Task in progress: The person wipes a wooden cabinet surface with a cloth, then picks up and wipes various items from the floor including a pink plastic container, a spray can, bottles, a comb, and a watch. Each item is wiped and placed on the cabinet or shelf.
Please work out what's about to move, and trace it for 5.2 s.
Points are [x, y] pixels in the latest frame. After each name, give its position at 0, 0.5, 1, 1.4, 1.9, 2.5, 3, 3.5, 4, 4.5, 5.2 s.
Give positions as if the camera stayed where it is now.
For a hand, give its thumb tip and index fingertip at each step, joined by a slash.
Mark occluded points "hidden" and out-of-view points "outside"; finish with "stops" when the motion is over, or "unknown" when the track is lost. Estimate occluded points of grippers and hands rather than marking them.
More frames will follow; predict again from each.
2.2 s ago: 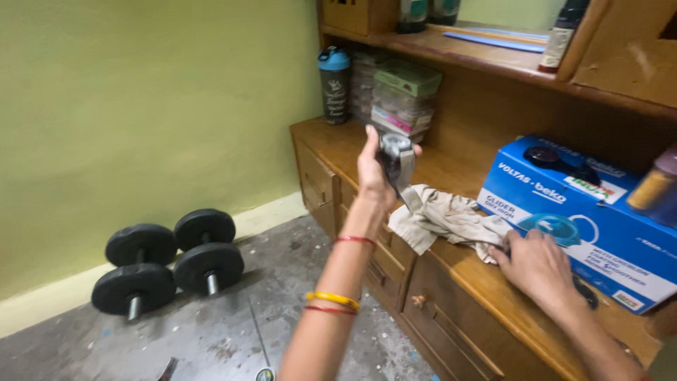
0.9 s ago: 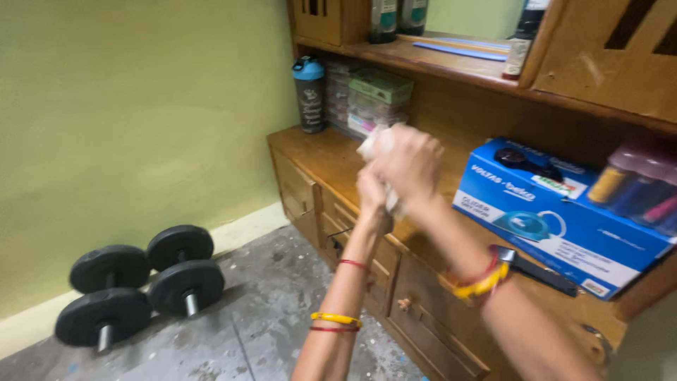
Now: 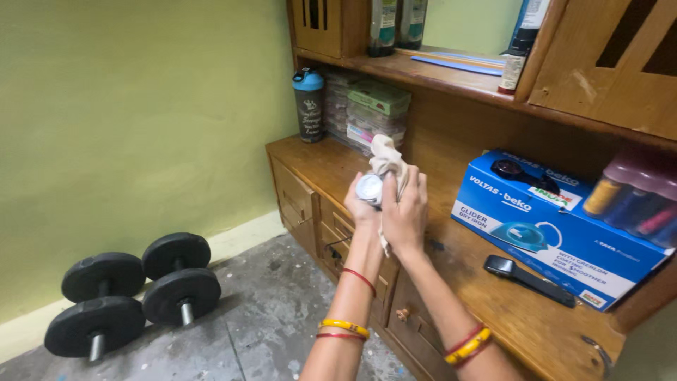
silver metal wristwatch: [369, 188] [351, 188] [407, 198] [407, 196] [457, 204] [471, 206] [501, 182] [487, 184] [473, 184] [485, 176] [461, 185]
off-white cloth: [387, 161] [428, 223] [443, 262] stops
left hand: [358, 177]/[372, 175] [328, 172]/[341, 175] [393, 170]/[414, 185] [388, 160]/[414, 176] [441, 185]/[434, 188] [444, 195]/[448, 194] [466, 211]/[467, 192] [462, 195]/[453, 191] [445, 180]/[425, 168] [474, 204]/[469, 182] [451, 177]/[459, 182]
right hand: [394, 180]/[402, 176] [433, 205]/[446, 198] [431, 195]/[427, 185] [421, 197]/[420, 191] [457, 197]/[453, 196] [464, 223]/[463, 198] [526, 164]/[491, 163] [524, 171]/[497, 168] [498, 185]/[480, 175] [494, 180]/[489, 168] [483, 198]/[476, 168]

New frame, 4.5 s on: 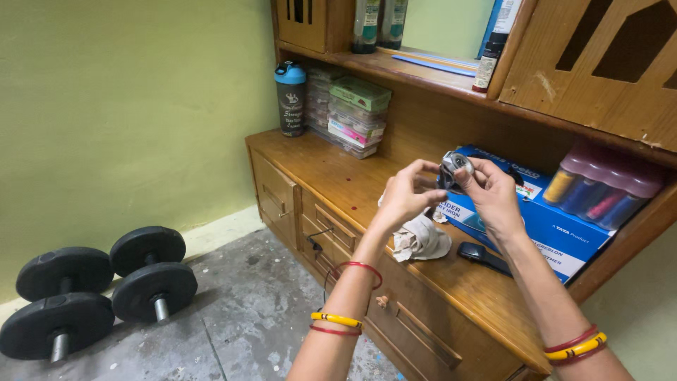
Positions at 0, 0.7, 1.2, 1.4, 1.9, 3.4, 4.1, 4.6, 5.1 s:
silver metal wristwatch: [453, 168] [431, 176] [448, 183] [444, 186] [461, 166] [471, 171] [462, 179] [455, 183] [442, 208]
left hand: [442, 194]/[438, 174] [423, 168]/[429, 174] [439, 179]/[440, 187] [442, 182]/[441, 193] [442, 182]/[443, 172] [440, 188]/[438, 159] [445, 167]/[437, 152] [432, 153]/[435, 144] [440, 165]/[441, 153]
right hand: [460, 171]/[456, 161] [450, 187]/[445, 159] [444, 195]/[445, 169] [440, 199]/[445, 166] [470, 165]/[462, 153] [511, 174]/[501, 159] [490, 177]/[479, 167] [490, 184]/[474, 174] [453, 192]/[448, 188]

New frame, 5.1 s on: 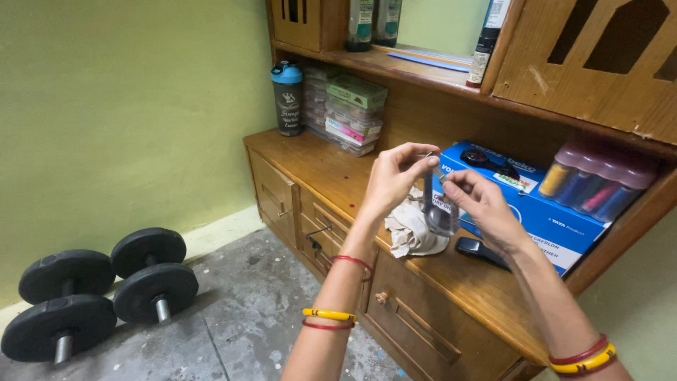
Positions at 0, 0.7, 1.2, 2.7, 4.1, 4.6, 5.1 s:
silver metal wristwatch: [439, 203] [465, 181] [452, 194] [445, 188] [475, 197] [458, 200] [467, 181]
left hand: [436, 160]/[436, 149] [455, 183]/[454, 173] [447, 170]/[451, 169] [423, 162]/[428, 157] [479, 181]/[481, 152] [472, 186]/[455, 179] [479, 190]/[460, 183]
right hand: [450, 187]/[445, 183] [479, 176]/[487, 156] [478, 181]/[483, 167] [472, 192]/[465, 174] [488, 175]/[490, 158] [476, 178]/[475, 162] [481, 167]/[474, 175]

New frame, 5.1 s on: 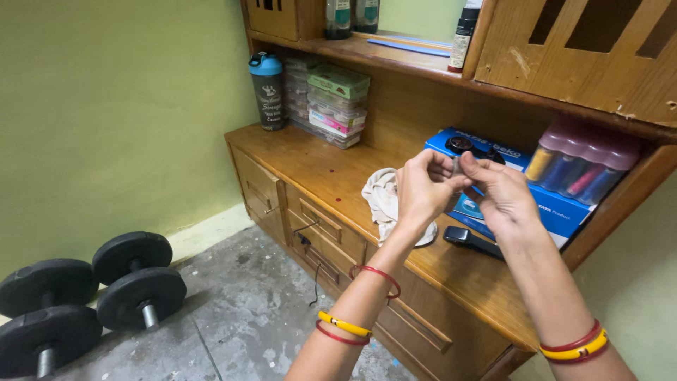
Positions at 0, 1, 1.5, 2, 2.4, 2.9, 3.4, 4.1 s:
silver metal wristwatch: [456, 169] [442, 180] [442, 175] [446, 166] [465, 144] [455, 117] hidden hidden
left hand: [468, 179]/[448, 171] [437, 147]/[465, 164] [438, 190]/[445, 184] [441, 182]/[440, 150] [449, 175]/[442, 161] stops
right hand: [469, 155]/[463, 163] [454, 149]/[450, 157] [450, 182]/[442, 146] [469, 179]/[468, 160] [477, 147]/[485, 125] [476, 114]/[476, 107] [494, 129]/[485, 119] [497, 139]/[475, 123]

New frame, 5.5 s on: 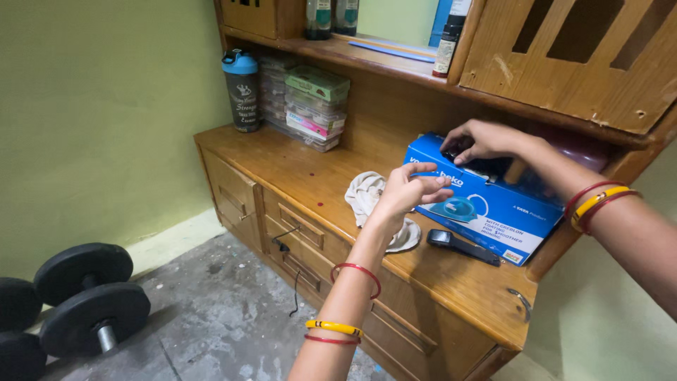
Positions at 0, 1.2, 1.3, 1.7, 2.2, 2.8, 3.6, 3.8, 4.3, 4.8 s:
black smartwatch with strap: [462, 246] [462, 246] [462, 246] [457, 248] [458, 141] [466, 156] [463, 142] [462, 136] [454, 137] [462, 155]
left hand: [441, 180]/[435, 167] [421, 194]/[416, 179] [422, 197]/[417, 180] [422, 198]/[417, 182] [422, 192]/[416, 176] [427, 192]/[421, 176] [432, 195]/[426, 179] [431, 196]/[425, 180] [436, 197]/[430, 182] [444, 200]/[438, 186]
right hand: [455, 167]/[441, 151] [440, 210]/[438, 202] [446, 252]/[444, 229] [457, 254]/[453, 232] [475, 153]/[482, 145] [464, 162]/[460, 141] [464, 154]/[453, 136] [470, 137]/[480, 129] [470, 134]/[475, 129] [468, 159]/[490, 171]

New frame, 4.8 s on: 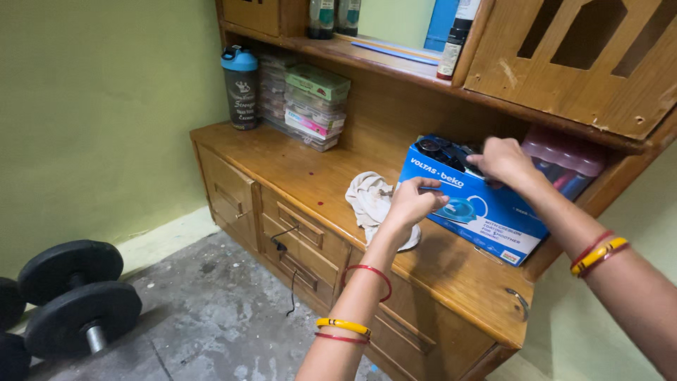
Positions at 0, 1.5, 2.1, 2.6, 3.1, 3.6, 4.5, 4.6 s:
off-white cloth: [372, 205] [372, 205] [372, 205] [372, 205] [372, 205] [372, 205] [382, 180] [377, 170]
round black watch: [428, 146] [425, 139] [424, 145] [391, 187] [367, 182] [339, 180] [291, 176] [275, 178]
left hand: [444, 199]/[438, 186] [422, 183]/[398, 158] [403, 157]/[409, 162] [386, 171]/[392, 177] [347, 158]/[370, 161] [326, 178]/[340, 168] [274, 167]/[283, 159] [260, 169]/[269, 162]
right hand: [467, 160]/[487, 172] [421, 142]/[441, 141] [419, 158]/[432, 137] [495, 255]/[498, 256] [417, 205]/[417, 198] [286, 180]/[280, 165] [354, 183]/[371, 167] [343, 177]/[361, 161]

